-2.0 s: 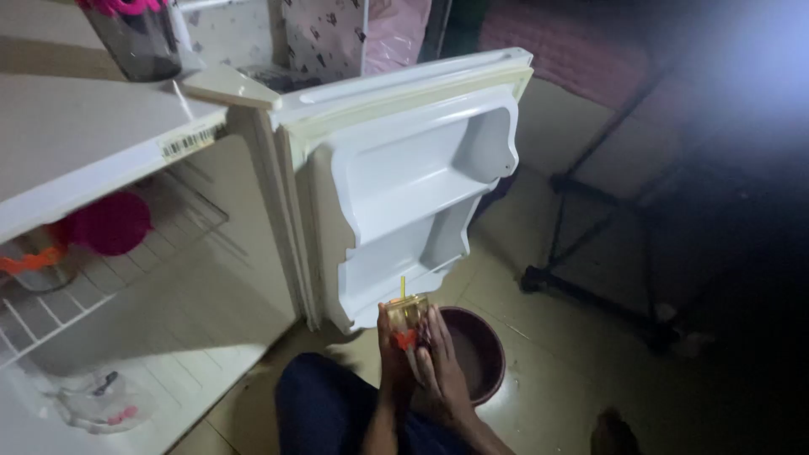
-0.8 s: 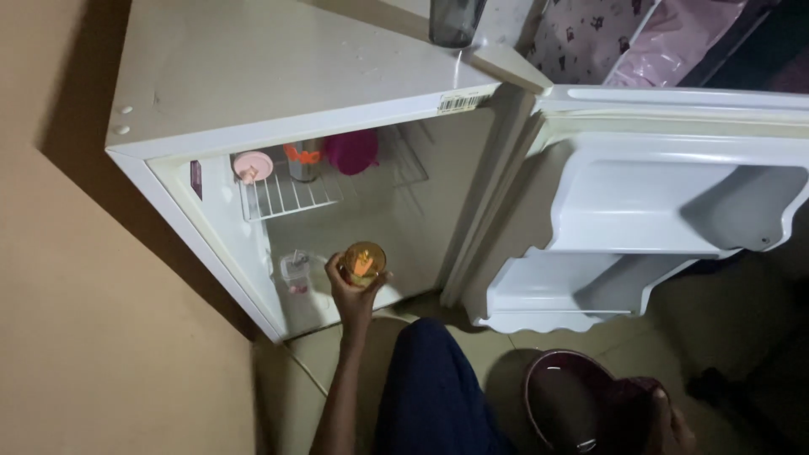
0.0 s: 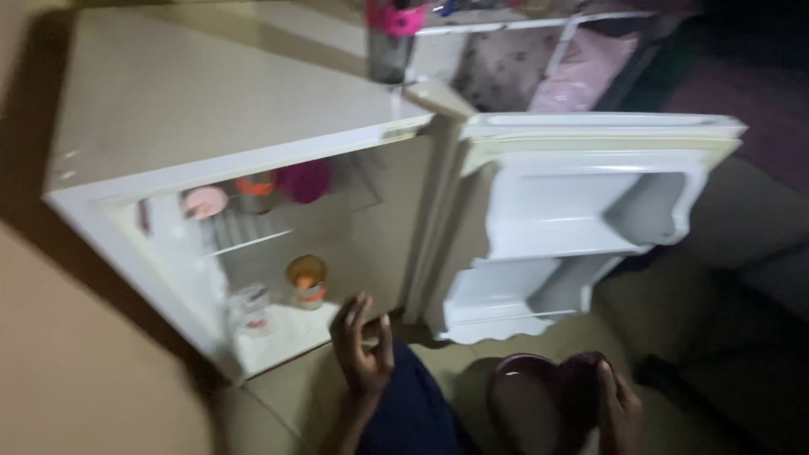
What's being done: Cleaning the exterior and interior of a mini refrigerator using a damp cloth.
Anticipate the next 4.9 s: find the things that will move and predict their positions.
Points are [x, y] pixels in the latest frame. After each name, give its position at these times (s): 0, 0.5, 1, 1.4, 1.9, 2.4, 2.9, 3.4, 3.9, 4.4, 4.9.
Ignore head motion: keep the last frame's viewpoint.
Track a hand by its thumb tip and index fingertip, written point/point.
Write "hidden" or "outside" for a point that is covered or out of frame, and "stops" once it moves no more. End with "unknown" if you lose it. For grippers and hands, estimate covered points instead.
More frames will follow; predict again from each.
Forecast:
dark tumbler with pink band: [393, 38] [419, 1] outside [500, 311] [535, 380] [534, 364] [532, 368] [544, 381] [548, 386] [548, 390] [548, 397]
pink tumbler lid with straw: hidden hidden outside [515, 271] [556, 363] [545, 341] [550, 348] [571, 372] [571, 373] [568, 373] [570, 382]
dark maroon cloth: [579, 392] [590, 368] [597, 377] [612, 367] [619, 382] [589, 386] [562, 397] [606, 375] [613, 370] hidden hidden
left hand: [385, 316]/[363, 296] [450, 4]/outside [447, 26]/outside [514, 363]/[496, 309] [566, 396]/[548, 338] [558, 371]/[544, 334] [569, 383]/[546, 330] [573, 404]/[560, 340] [573, 401]/[564, 341] [578, 401]/[568, 351] [579, 410]/[573, 360]
right hand: [605, 364]/[598, 368] [622, 357]/[605, 350] [628, 363]/[609, 361] [651, 355]/[624, 353] [667, 367]/[627, 371] [619, 367]/[595, 371] [586, 368]/[575, 359] [590, 375]/[594, 365] [594, 369]/[600, 358] [623, 368]/[622, 352] [577, 391]/[575, 372]

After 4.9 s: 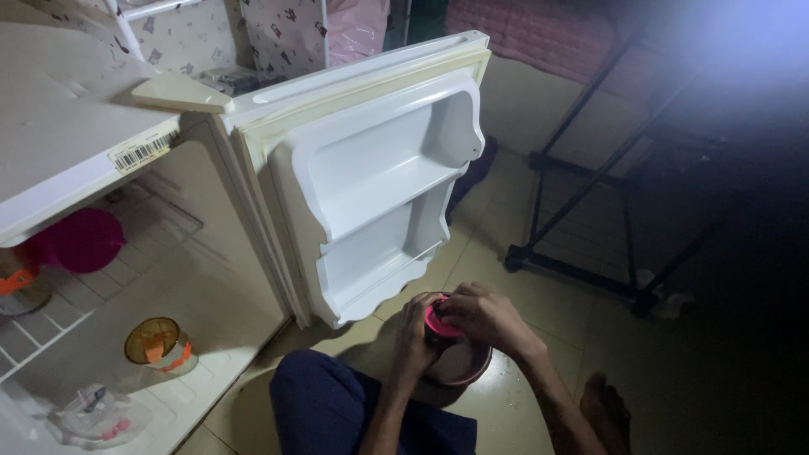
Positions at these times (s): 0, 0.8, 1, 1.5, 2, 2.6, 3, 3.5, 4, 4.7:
dark tumbler with pink band: [437, 334] [435, 335] [433, 333] [430, 327] [432, 333] [426, 320] [404, 309] [407, 311] [414, 313] [422, 314]
pink tumbler lid with straw: [442, 317] [442, 317] [438, 314] [436, 312] [438, 322] [433, 320] [446, 297] [428, 317] [453, 306] [460, 313]
dark maroon cloth: hidden hidden hidden hidden [451, 320] [463, 312] [479, 311] [464, 333] [488, 315] [491, 316]
left hand: [459, 336]/[438, 296] [450, 330]/[433, 300] [451, 325]/[431, 296] [453, 325]/[417, 278] [448, 323]/[431, 295] [443, 318]/[424, 300] [430, 311]/[391, 288] [423, 319]/[404, 303] [435, 320]/[417, 301] [439, 328]/[429, 309]
right hand: [450, 322]/[443, 306] [452, 323]/[439, 306] [449, 321]/[443, 308] [445, 316]/[435, 295] [440, 322]/[433, 300] [443, 318]/[442, 302] [465, 307]/[462, 297] [451, 335]/[441, 320] [472, 319]/[473, 305] [477, 321]/[467, 306]

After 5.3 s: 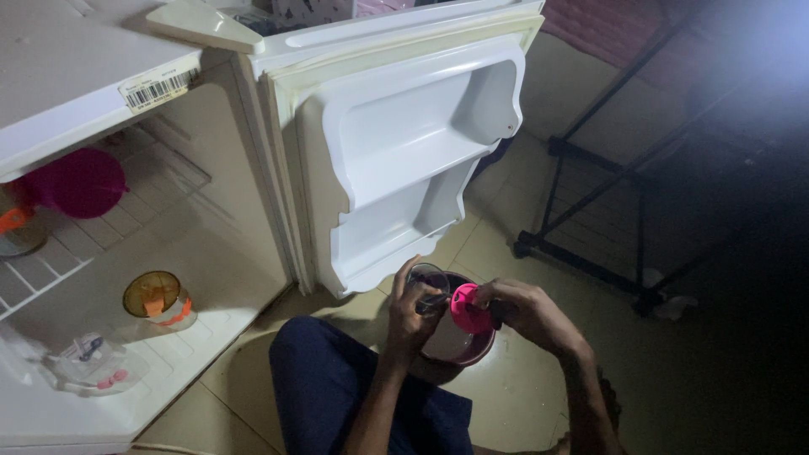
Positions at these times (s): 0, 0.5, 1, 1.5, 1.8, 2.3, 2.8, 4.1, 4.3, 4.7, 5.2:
dark tumbler with pink band: [427, 292] [434, 299] [440, 300] [443, 309] [446, 315] [444, 315] [436, 307] [440, 316] [441, 315] [429, 316] [436, 311]
pink tumbler lid with straw: [471, 307] [458, 304] [454, 292] [455, 297] [456, 300] [453, 300] [441, 291] [444, 292] [439, 286] [422, 280] [424, 279]
dark maroon cloth: [501, 312] [486, 313] hidden hidden hidden hidden [484, 312] hidden hidden hidden hidden
left hand: [450, 300]/[436, 292] [455, 315]/[449, 288] [468, 318]/[437, 270] [468, 318]/[442, 268] [470, 320]/[448, 276] [469, 317]/[443, 272] [459, 308]/[428, 269] [455, 314]/[432, 288] [458, 307]/[427, 284] [414, 287]/[411, 281] [399, 282]/[399, 282]
right hand: [489, 317]/[477, 305] [475, 316]/[462, 303] [470, 288]/[463, 283] [468, 296]/[460, 280] [463, 295]/[458, 279] [462, 294]/[456, 275] [462, 298]/[466, 278] [465, 280]/[453, 279] [465, 273]/[445, 277] [441, 291]/[438, 274] [428, 301]/[439, 270]

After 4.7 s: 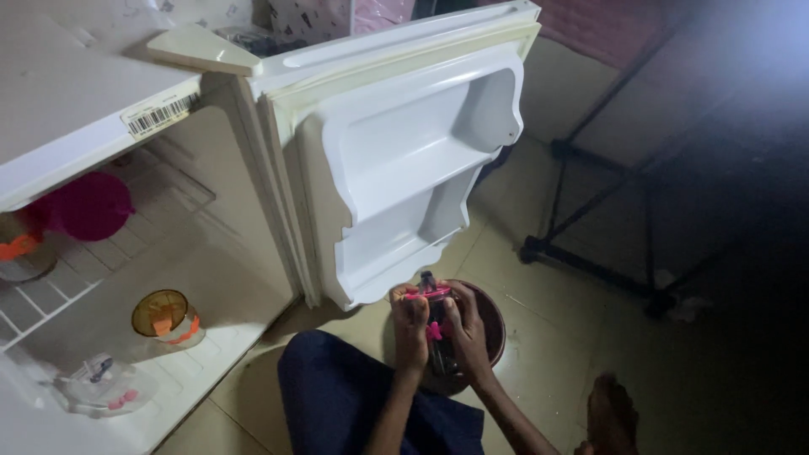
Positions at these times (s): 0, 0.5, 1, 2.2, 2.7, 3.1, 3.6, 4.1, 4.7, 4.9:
dark tumbler with pink band: [436, 329] [443, 322] [446, 321] [402, 295] [401, 294] [406, 290] [411, 294] [417, 294] [421, 297] [428, 303]
pink tumbler lid with straw: [429, 292] [430, 291] [436, 290] [399, 273] [401, 273] [406, 268] [411, 272] [418, 274] [423, 278] [430, 284]
dark maroon cloth: hidden hidden hidden [445, 344] [444, 330] [455, 331] [445, 328] [460, 315] [457, 314] [461, 325]
left hand: [421, 299]/[417, 293] [405, 295]/[405, 294] [417, 297]/[417, 294] [426, 291]/[404, 272] [428, 291]/[406, 272] [430, 287]/[410, 270] [435, 291]/[417, 270] [440, 295]/[423, 273] [445, 298]/[428, 277] [454, 308]/[437, 281]
right hand: [447, 303]/[444, 285] [435, 313]/[445, 281] [433, 311]/[452, 281] [442, 352]/[433, 330] [454, 303]/[443, 308] [463, 308]/[463, 307] [454, 310]/[453, 303] [463, 305]/[462, 300] [456, 308]/[451, 304] [467, 297]/[455, 308]

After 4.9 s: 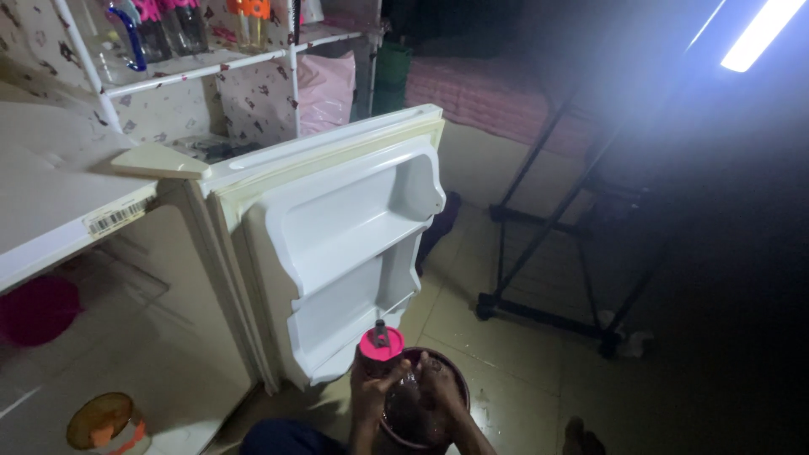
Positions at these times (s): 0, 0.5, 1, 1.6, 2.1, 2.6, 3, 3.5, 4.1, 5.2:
pink tumbler lid with straw: [380, 343] [393, 345] [385, 344] [389, 343] [393, 346] [391, 348] [393, 356] [390, 355] [390, 351] [384, 341]
dark maroon cloth: [423, 382] [426, 376] [420, 365] [420, 374] [418, 384] [426, 359] [408, 355] [408, 360] [408, 357] [393, 358]
left hand: [406, 362]/[387, 339] [413, 369]/[392, 341] [410, 365]/[390, 338] [412, 366]/[388, 338] [415, 368]/[393, 342] [414, 371]/[388, 344] [405, 368]/[382, 345] [401, 364]/[383, 343] [399, 363]/[369, 338] [391, 361]/[374, 341]
right hand: [425, 352]/[416, 366] [437, 348]/[425, 366] [427, 344]/[415, 344] [430, 348]/[425, 360] [427, 353]/[424, 370] [447, 332]/[429, 333] [395, 352]/[397, 339] [396, 365]/[393, 349] [408, 352]/[403, 343] [382, 362]/[380, 352]

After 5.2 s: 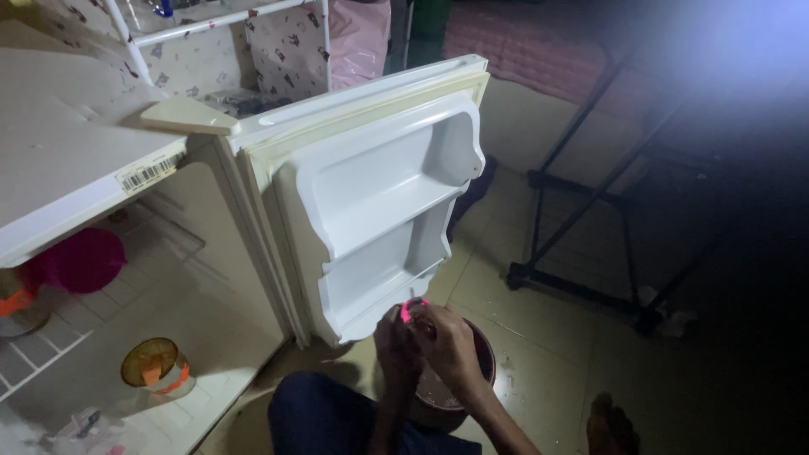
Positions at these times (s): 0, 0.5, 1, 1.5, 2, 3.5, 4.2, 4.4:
pink tumbler lid with straw: [415, 311] [415, 324] [409, 321] [403, 319] [409, 327] [408, 318] [417, 329] [416, 332]
left hand: [421, 331]/[406, 311] [427, 338]/[399, 315] [420, 332]/[410, 316] [411, 332]/[385, 312] [428, 338]/[393, 313] [415, 326]/[390, 306] [435, 340]/[403, 313] [429, 340]/[405, 316]
right hand: [414, 332]/[412, 322] [417, 344]/[413, 335] [414, 321]/[421, 312] [406, 351]/[405, 332] [425, 330]/[423, 316] [414, 339]/[413, 322] [426, 340]/[423, 319] [417, 344]/[415, 321]

